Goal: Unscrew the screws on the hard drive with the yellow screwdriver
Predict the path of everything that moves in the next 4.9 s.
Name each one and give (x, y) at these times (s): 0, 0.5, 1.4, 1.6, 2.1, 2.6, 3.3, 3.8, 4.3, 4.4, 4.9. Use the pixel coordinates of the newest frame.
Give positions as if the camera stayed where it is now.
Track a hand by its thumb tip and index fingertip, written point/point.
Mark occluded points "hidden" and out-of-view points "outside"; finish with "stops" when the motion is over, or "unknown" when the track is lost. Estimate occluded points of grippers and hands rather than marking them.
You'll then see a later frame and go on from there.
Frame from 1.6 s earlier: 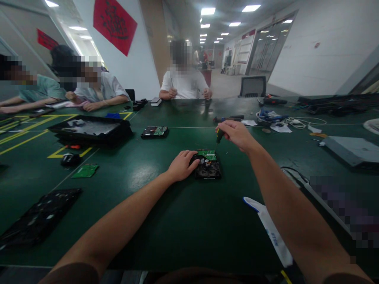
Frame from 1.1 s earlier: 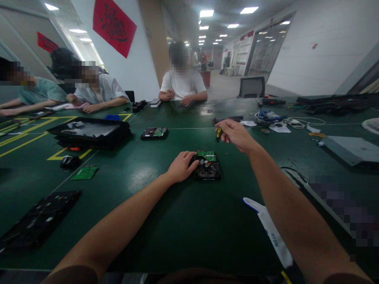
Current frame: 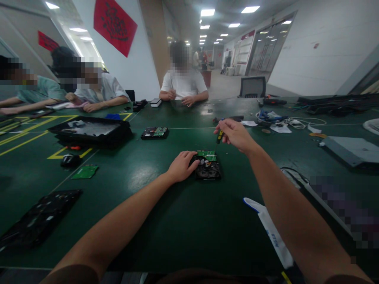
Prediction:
right hand: (218, 122)/(217, 129) (217, 125)/(219, 124) (215, 130)/(216, 126) (216, 131)/(216, 125) (214, 130)/(217, 125) (217, 129)/(218, 124) (218, 130)/(217, 123) (215, 131)/(216, 126) stops

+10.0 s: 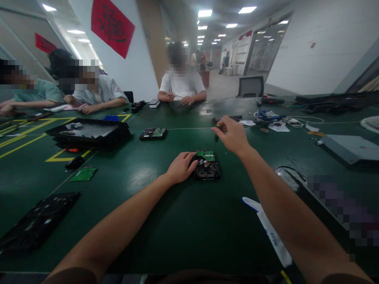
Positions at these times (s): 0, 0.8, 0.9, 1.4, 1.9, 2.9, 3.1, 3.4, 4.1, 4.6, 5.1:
yellow and black screwdriver: (216, 139) (215, 138) (215, 138) (216, 137) (216, 138) (220, 141) (219, 143) (216, 147) (213, 145) (212, 140) (213, 140)
right hand: (214, 128)/(217, 126) (216, 129)/(215, 125) (216, 129)/(216, 124) (215, 128)/(217, 124) (215, 128)/(217, 124) (218, 133)/(218, 132) (215, 134)/(219, 136) (215, 138)/(212, 136) (206, 133)/(209, 137) (207, 133)/(206, 138) (209, 131)/(208, 138)

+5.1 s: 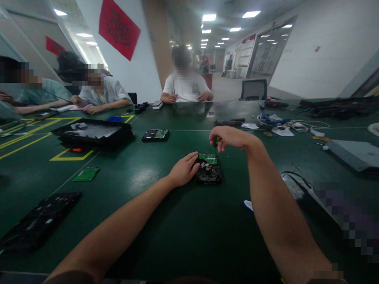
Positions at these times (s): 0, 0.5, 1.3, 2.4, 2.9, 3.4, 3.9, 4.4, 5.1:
right hand: (212, 134)/(210, 142) (215, 136)/(214, 141) (216, 131)/(216, 138) (215, 128)/(215, 134) (214, 130)/(217, 135) (213, 130)/(213, 135) (213, 129)/(212, 135) (213, 133)/(216, 135) (213, 131)/(213, 137)

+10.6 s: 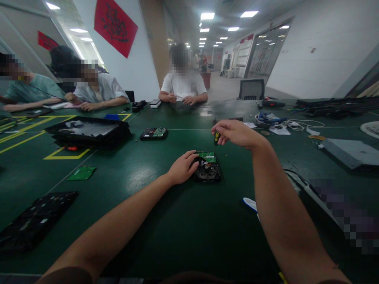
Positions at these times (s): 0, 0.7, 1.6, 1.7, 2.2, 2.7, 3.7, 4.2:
right hand: (213, 129)/(212, 134) (210, 130)/(212, 135) (215, 135)/(214, 136) (215, 137)/(212, 135) stops

